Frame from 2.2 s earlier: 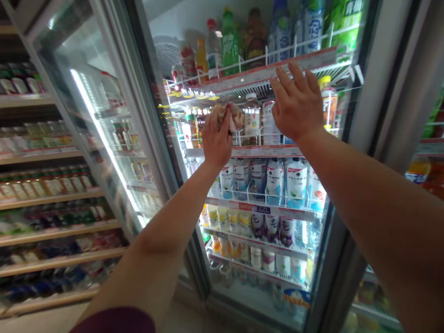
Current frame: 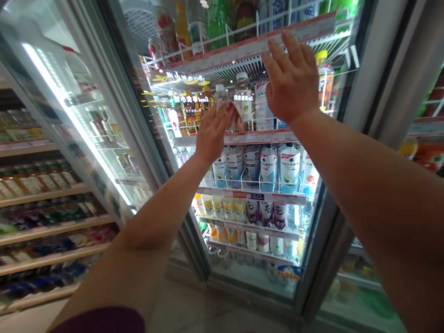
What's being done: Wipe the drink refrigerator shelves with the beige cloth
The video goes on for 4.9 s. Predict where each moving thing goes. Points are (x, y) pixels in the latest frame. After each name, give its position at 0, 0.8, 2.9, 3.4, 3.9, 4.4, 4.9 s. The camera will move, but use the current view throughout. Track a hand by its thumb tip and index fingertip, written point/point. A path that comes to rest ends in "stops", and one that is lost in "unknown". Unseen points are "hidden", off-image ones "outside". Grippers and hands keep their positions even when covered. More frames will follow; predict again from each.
beige cloth: (229, 114) (229, 135) (177, 115) (170, 123) (177, 122) (185, 120) (211, 116)
left hand: (222, 125)/(234, 109) (223, 138)/(231, 129) (183, 134)/(181, 116) (175, 140)/(171, 125) unknown

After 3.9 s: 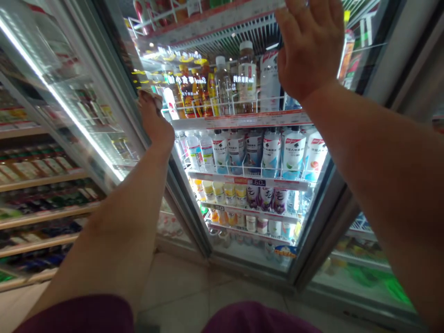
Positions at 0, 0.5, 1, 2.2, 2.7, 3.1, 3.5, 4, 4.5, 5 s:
beige cloth: (173, 100) (182, 98) (211, 93) (257, 69) (255, 70) (254, 71) (252, 72) (339, 13) (338, 70) (299, 87)
right hand: (277, 48)/(274, 11) (275, 45)/(273, 11) (279, 45)/(277, 9) (268, 90)/(260, 80) unknown

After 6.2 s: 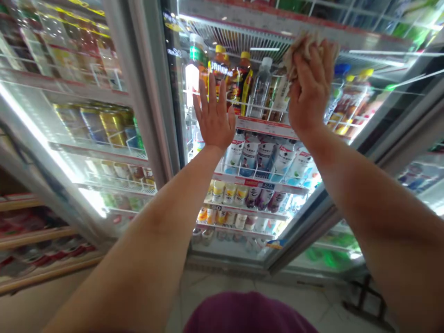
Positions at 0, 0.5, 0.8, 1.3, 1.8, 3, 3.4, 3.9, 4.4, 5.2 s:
beige cloth: (309, 55) (280, 73) (289, 33) (247, 58) (241, 61) (280, 72) (294, 91) (327, 91) (367, 84) (374, 95)
left hand: (232, 109)/(224, 83) (234, 108)/(225, 83) (234, 109)/(224, 83) (236, 107)/(223, 82) (235, 108)/(222, 83) (236, 110)/(229, 81) (235, 108)/(220, 79) stops
right hand: (295, 78)/(289, 59) (266, 98)/(264, 73) (267, 71)/(267, 44) (239, 77)/(230, 63) (235, 79)/(223, 66) (272, 95)/(259, 83) (286, 113)/(275, 102) (317, 111)/(306, 103) (346, 107)/(337, 91) (357, 114)/(353, 96)

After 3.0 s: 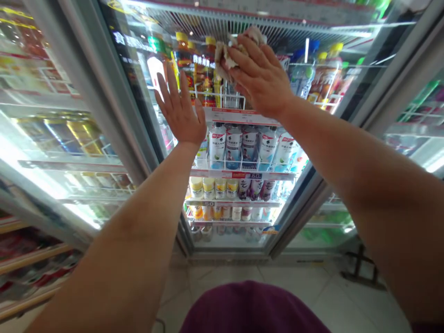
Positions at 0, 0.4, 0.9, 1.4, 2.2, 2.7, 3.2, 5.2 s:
beige cloth: (238, 54) (257, 74) (292, 70) (330, 58) (339, 70) (323, 96) (250, 129) (266, 115)
left hand: (200, 101)/(189, 70) (199, 99)/(179, 69) (203, 98)/(178, 70) (198, 98)/(175, 71) (198, 99)/(177, 71) (199, 98)/(180, 69) (206, 101)/(188, 72) (270, 131)/(279, 113)
right hand: (234, 80)/(220, 69) (253, 98)/(241, 88) (285, 93)/(275, 86) (312, 85)/(304, 70) (325, 92)/(321, 73) (310, 112)/(309, 93) (257, 142)/(243, 122) (308, 127)/(302, 104)

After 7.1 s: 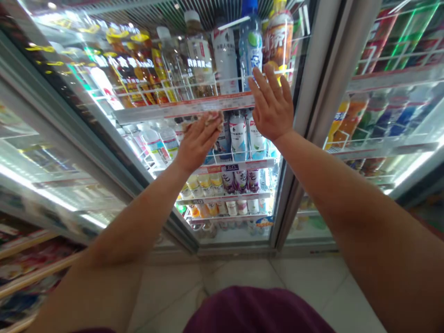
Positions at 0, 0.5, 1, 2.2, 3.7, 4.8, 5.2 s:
beige cloth: (207, 124) (208, 119) (198, 98) (206, 120) (158, 88) (198, 132) (190, 135)
left hand: (211, 135)/(220, 124) (213, 132)/(220, 123) (210, 118)/(215, 106) (210, 129)/(218, 120) (176, 115)/(177, 88) (200, 143)/(212, 134) (193, 146)/(204, 136)

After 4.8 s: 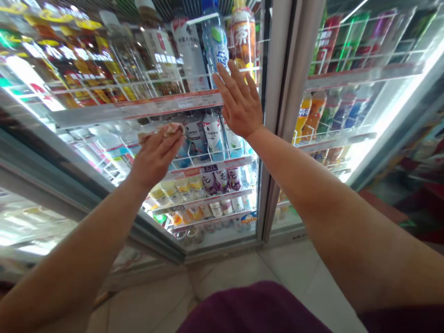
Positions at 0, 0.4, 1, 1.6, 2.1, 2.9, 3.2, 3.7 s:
beige cloth: (165, 134) (156, 138) (97, 133) (91, 160) (78, 149) (142, 115) (146, 97) (162, 100)
left hand: (169, 146)/(182, 135) (162, 150)/(173, 138) (124, 151)/(124, 134) (115, 172)/(98, 152) (100, 160)/(75, 136) (158, 138)/(163, 118) (166, 123)/(167, 107) (179, 128)/(182, 107)

